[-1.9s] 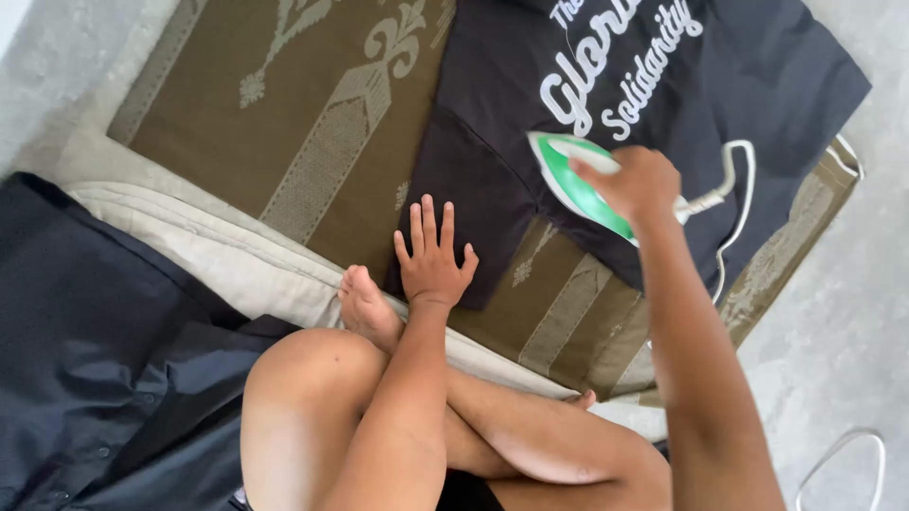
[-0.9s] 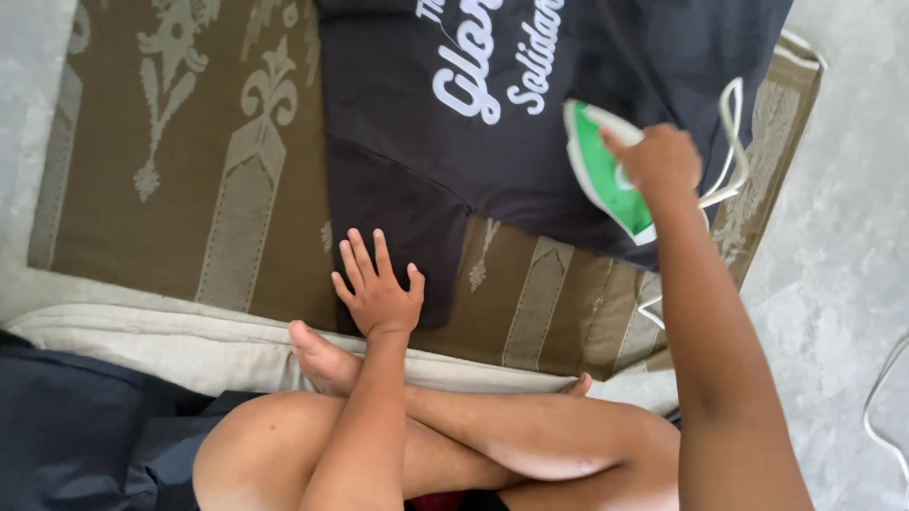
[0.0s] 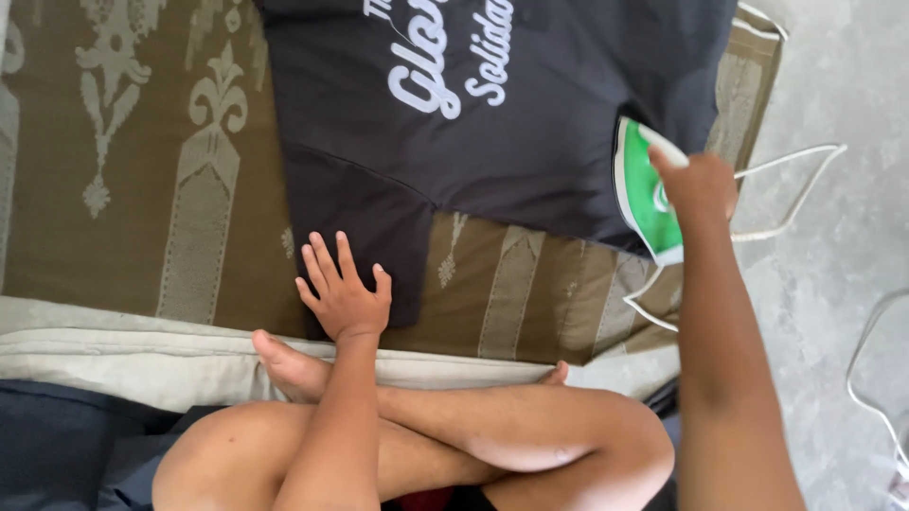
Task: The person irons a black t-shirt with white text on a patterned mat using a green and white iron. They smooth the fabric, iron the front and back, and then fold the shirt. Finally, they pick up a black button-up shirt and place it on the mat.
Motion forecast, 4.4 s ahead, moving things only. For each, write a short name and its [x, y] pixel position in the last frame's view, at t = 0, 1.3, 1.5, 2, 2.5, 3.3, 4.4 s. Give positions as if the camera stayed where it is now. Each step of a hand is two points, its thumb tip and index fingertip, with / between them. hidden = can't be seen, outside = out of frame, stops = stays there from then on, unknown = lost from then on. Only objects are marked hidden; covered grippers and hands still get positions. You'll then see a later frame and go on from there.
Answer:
green and white iron: [656, 189] [588, 207] [545, 194] [587, 207] [609, 241] [633, 236] [666, 179]
right hand: [649, 146]/[687, 177] [567, 213]/[604, 202] [519, 197]/[558, 180] [562, 203]/[603, 198] [593, 253]/[624, 242] [619, 218]/[656, 238] [682, 127]/[722, 158]

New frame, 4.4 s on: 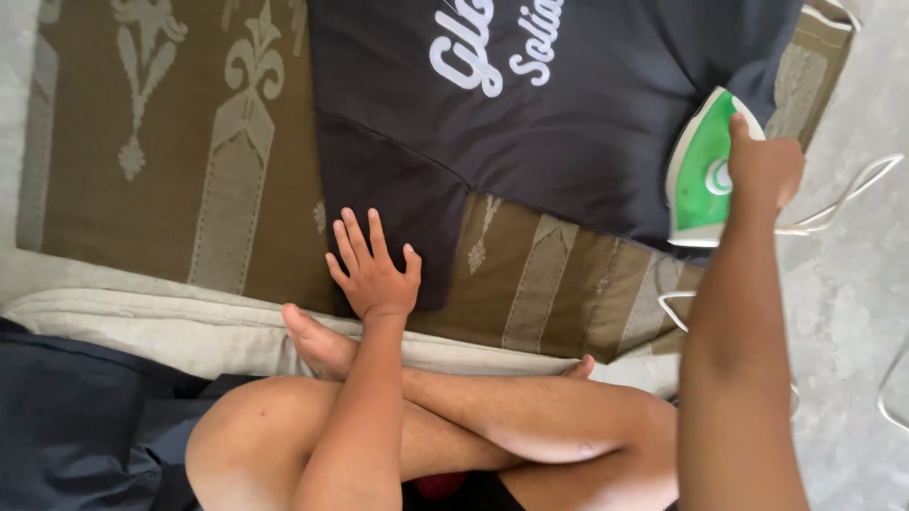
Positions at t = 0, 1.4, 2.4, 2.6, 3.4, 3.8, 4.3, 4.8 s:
green and white iron: [713, 170] [598, 154] [412, 26] [411, 23] [560, 131] [626, 250] [507, 266] [407, 195]
left hand: [407, 250]/[371, 210] [410, 250]/[375, 210] [413, 242]/[379, 204] [414, 244]/[379, 204] [409, 247]/[374, 209] [411, 253]/[375, 215] [334, 269]/[336, 246] [224, 317]/[207, 282]
right hand: [738, 114]/[778, 151] [582, 159]/[621, 145] outside outside [526, 112]/[573, 109] [604, 229]/[647, 231] [477, 251]/[539, 243] [362, 180]/[426, 177]

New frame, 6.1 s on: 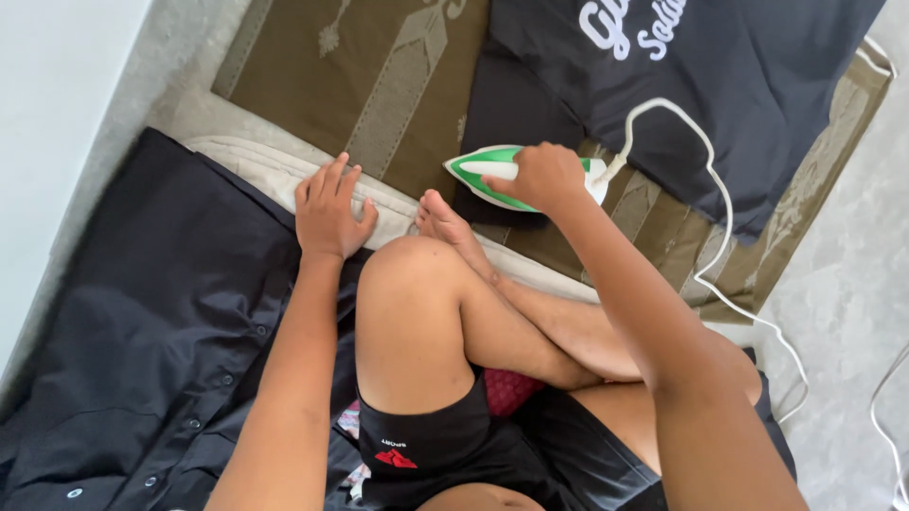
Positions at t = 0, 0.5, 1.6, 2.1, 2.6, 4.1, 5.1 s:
green and white iron: [511, 177] [511, 200] [542, 176] [541, 158] [538, 151] [516, 111] [511, 156]
right hand: [484, 182]/[523, 173] [487, 208]/[524, 194] [519, 166]/[562, 172] [516, 134]/[560, 139] [516, 127]/[558, 131] [503, 68]/[547, 86] [483, 134]/[530, 137]

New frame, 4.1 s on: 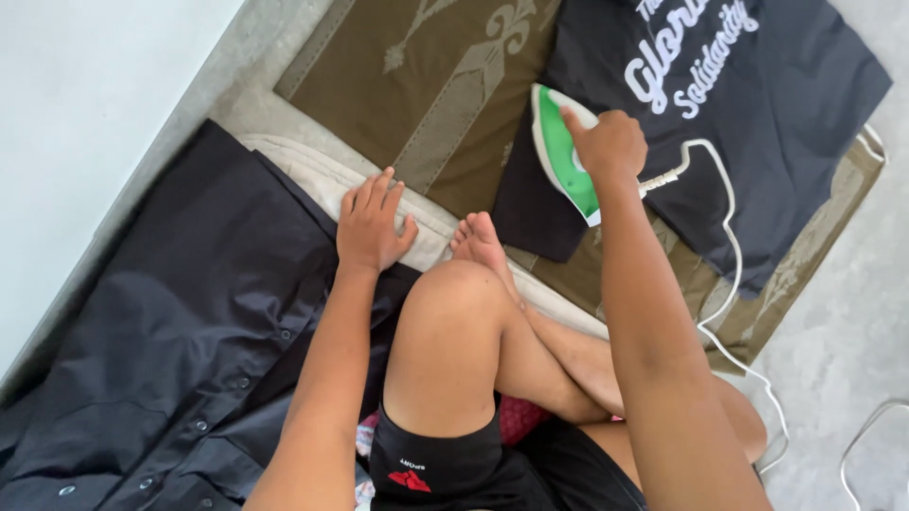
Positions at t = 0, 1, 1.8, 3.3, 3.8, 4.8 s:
green and white iron: [570, 152] [563, 194] [821, 378] [834, 355] [832, 340] [835, 336]
black t-shirt with white text: [717, 92] [717, 92] [717, 92] [717, 92] [717, 92] [741, 81]
left hand: [408, 216]/[399, 186] [410, 216]/[401, 185] [407, 222]/[410, 191] [429, 216]/[397, 207] [425, 200]/[396, 196] [528, 144]/[513, 145]
right hand: [562, 110]/[597, 131] [538, 170]/[576, 177] [854, 389]/[812, 409] [816, 354]/[815, 353] [812, 342]/[816, 348] [769, 278]/[769, 276]

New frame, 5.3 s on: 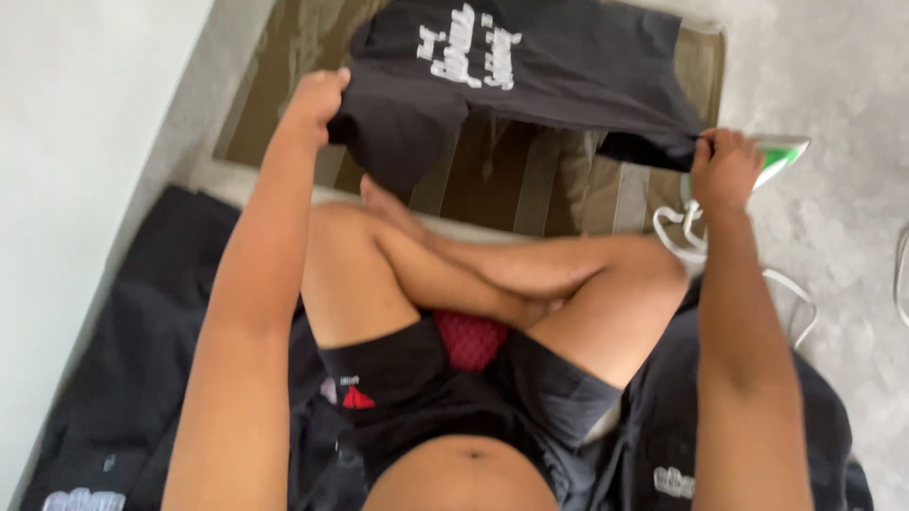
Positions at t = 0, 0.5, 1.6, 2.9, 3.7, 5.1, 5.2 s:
green and white iron: [764, 162] [764, 162] [764, 162] [764, 162] [764, 162] [605, 61] [542, 48]
black t-shirt with white text: [518, 68] [502, 107] [511, 114] [512, 121] [505, 163] [511, 119] [511, 119]
left hand: [349, 75]/[348, 92] [330, 145]/[328, 161] [393, 185]/[388, 177] [318, 150]/[294, 153] [313, 142]/[285, 129] [317, 150]/[287, 132] [320, 151]/[287, 135]
right hand: [701, 145]/[702, 141] [492, 243]/[493, 207] [458, 255]/[454, 224] [489, 224]/[490, 215] [652, 175]/[671, 178] [609, 75]/[615, 49] [540, 85]/[539, 64]

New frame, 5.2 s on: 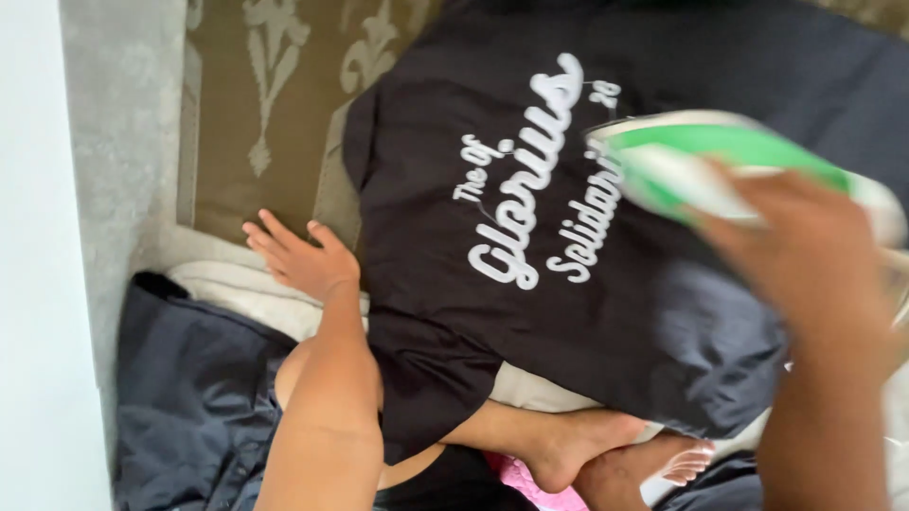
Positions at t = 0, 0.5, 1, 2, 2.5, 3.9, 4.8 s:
green and white iron: [731, 173] [440, 170] [520, 172] [711, 297] [781, 315] [795, 210] [794, 183]
left hand: [314, 226]/[261, 214] [313, 222]/[260, 211] [315, 221]/[260, 206] [348, 246]/[302, 231] [342, 245]/[296, 228] stops
right hand: [692, 216]/[710, 179] [413, 218]/[419, 195] [490, 215]/[487, 183] [652, 286]/[664, 258] [714, 308]/[745, 285] [748, 182]/[802, 205] [747, 141]/[801, 185]

